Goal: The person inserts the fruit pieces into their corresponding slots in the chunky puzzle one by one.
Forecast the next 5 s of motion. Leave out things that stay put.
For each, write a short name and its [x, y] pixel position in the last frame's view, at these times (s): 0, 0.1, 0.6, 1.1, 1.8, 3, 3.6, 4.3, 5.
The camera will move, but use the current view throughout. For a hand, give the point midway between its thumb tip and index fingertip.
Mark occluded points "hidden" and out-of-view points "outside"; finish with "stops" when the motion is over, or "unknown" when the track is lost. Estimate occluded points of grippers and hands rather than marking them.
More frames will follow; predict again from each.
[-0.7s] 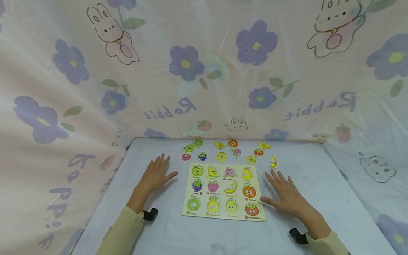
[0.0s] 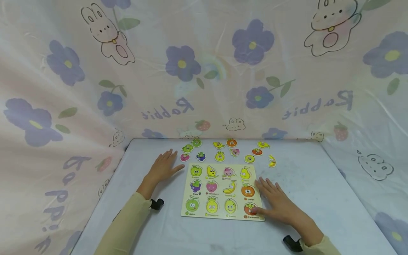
green apple puzzle piece: [187, 148] [187, 148] [187, 148] [187, 148] [189, 148] [189, 148] [192, 152] [196, 162] [197, 170]
left hand: [180, 160] [181, 159] [183, 154] [183, 149] [188, 148] [189, 147] [193, 151] [198, 162] [199, 169]

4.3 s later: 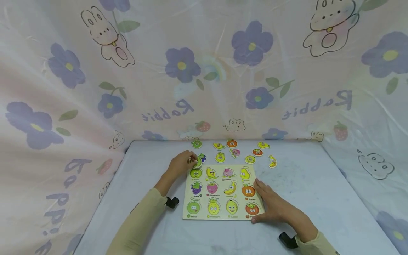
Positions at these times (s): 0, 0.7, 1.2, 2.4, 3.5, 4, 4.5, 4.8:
green apple puzzle piece: [196, 163] [198, 171] stops
left hand: [199, 163] [199, 170] stops

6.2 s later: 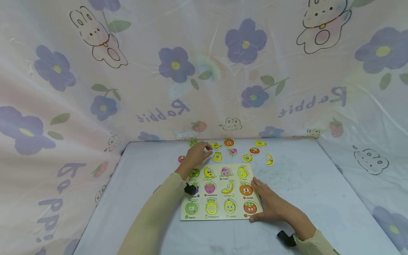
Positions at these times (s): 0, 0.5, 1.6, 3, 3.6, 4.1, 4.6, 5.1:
yellow mango puzzle piece: [216, 145] [216, 145] [214, 147] [206, 156] [208, 163] [209, 170] [210, 174] [210, 175]
left hand: [213, 152] [216, 148] [215, 149] [208, 154] [210, 162] [211, 167] [211, 172] [211, 173]

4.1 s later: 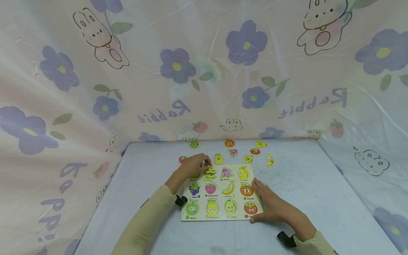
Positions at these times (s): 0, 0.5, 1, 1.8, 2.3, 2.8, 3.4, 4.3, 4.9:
left hand: [212, 168] [212, 172] [212, 174] [212, 174] [212, 175] [210, 174] [200, 179] [194, 197] [193, 205]

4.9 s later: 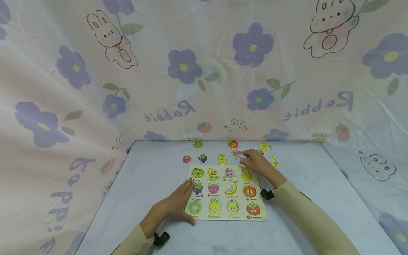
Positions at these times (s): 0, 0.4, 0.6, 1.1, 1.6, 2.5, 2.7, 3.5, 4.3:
pink peach puzzle piece: [237, 153] [237, 153] [237, 153] [237, 153] [237, 154] [235, 154] [234, 154] [231, 166] [229, 173]
right hand: [243, 158] [241, 155] [241, 154] [239, 154] [238, 155] [239, 155] [239, 155] [235, 165] [231, 173]

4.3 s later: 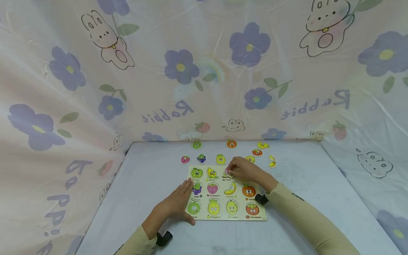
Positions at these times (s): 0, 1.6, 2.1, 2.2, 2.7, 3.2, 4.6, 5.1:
right hand: [230, 173] [229, 175] [231, 174] [233, 172] [243, 163] [255, 153] [265, 146] [265, 147]

